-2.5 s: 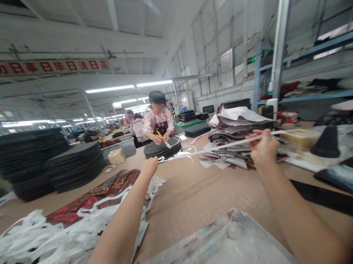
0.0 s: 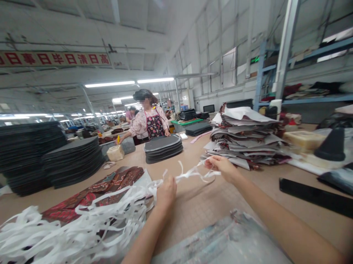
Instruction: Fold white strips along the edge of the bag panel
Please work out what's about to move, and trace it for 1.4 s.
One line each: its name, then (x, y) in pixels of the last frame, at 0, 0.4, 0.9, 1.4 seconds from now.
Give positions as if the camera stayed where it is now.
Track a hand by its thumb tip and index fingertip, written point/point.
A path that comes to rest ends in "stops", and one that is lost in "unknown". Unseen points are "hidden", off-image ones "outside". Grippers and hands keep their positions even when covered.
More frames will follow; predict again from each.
white fabric strip: (196, 172) (229, 148) (209, 159) (202, 163)
left hand: (174, 182)/(175, 183) (157, 166)/(156, 166) (202, 162)/(202, 169) (194, 164)/(192, 172)
right hand: (207, 161)/(206, 164) (235, 139)/(234, 141) (218, 148)/(218, 153) (216, 155)/(219, 158)

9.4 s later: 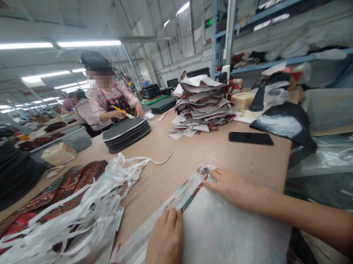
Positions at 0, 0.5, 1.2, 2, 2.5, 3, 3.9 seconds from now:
white fabric strip: (176, 203) (163, 223) (165, 224) (161, 227) (165, 225) (167, 225) (175, 209)
grey-backed patterned bag panel: (212, 231) (197, 256) outside outside outside (211, 243) (223, 221)
left hand: (169, 227)/(180, 214) (155, 251)/(163, 235) outside outside outside unknown
right hand: (214, 182)/(203, 181) (178, 224)/(172, 227) (164, 252)/(164, 256) outside (176, 236)/(167, 242) (180, 218)/(180, 219) (213, 172)/(209, 175)

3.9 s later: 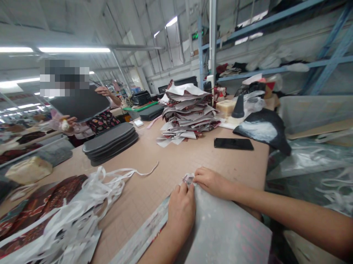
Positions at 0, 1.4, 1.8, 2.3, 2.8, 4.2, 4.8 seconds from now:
white fabric strip: (157, 226) (148, 233) (140, 250) (133, 261) outside (129, 257) (125, 263)
grey-backed patterned bag panel: (207, 235) (202, 236) (191, 263) outside outside outside outside
left hand: (190, 194)/(193, 186) (181, 215)/(186, 206) outside outside outside outside outside
right hand: (198, 182)/(194, 185) (189, 183)/(188, 187) (194, 199)/(190, 205) outside outside outside outside

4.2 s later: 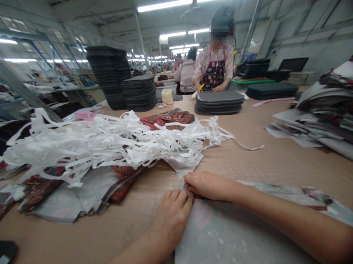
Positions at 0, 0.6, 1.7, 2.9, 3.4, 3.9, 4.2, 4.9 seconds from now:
white fabric strip: (254, 194) (243, 193) (247, 191) stops
white fabric strip: (231, 136) (231, 136) (226, 132) (267, 169) (242, 180) (253, 199) (319, 147) (294, 159)
grey-backed patterned bag panel: (248, 235) (250, 244) (246, 240) stops
left hand: (187, 206)/(193, 195) (184, 205)/(195, 197) (239, 212)/(250, 210) (282, 155)/(266, 159) (214, 156)/(210, 156) (200, 163)/(196, 163) (234, 164)/(228, 154) (307, 223)/(284, 212)
right hand: (190, 186)/(191, 190) (236, 219)/(224, 213) (245, 147)/(243, 145) (290, 185)/(285, 191) unknown

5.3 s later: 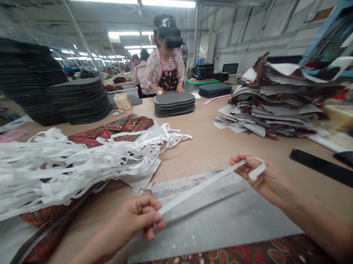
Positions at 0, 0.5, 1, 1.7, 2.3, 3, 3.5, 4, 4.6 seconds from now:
white fabric strip: (210, 181) (197, 194) (197, 194) (196, 191) (207, 187) (210, 187) (202, 191) (206, 186) (196, 184)
grey-backed patterned bag panel: (215, 224) (215, 224) (215, 224) (215, 224) (215, 224) (215, 224) (215, 224) (213, 213) (217, 214)
left hand: (166, 212)/(163, 216) (144, 210)/(145, 211) (141, 211)/(145, 209) (155, 218)/(172, 204) (198, 202)/(210, 194) (197, 199)/(210, 192) (181, 204)/(193, 198) unknown
right hand: (244, 157)/(240, 158) (231, 184)/(230, 183) (231, 186)/(229, 185) (230, 183)/(229, 186) (238, 179)/(237, 179) (250, 177)/(248, 177) (245, 187)/(237, 188) (260, 181)/(264, 185) (254, 176)/(247, 168)

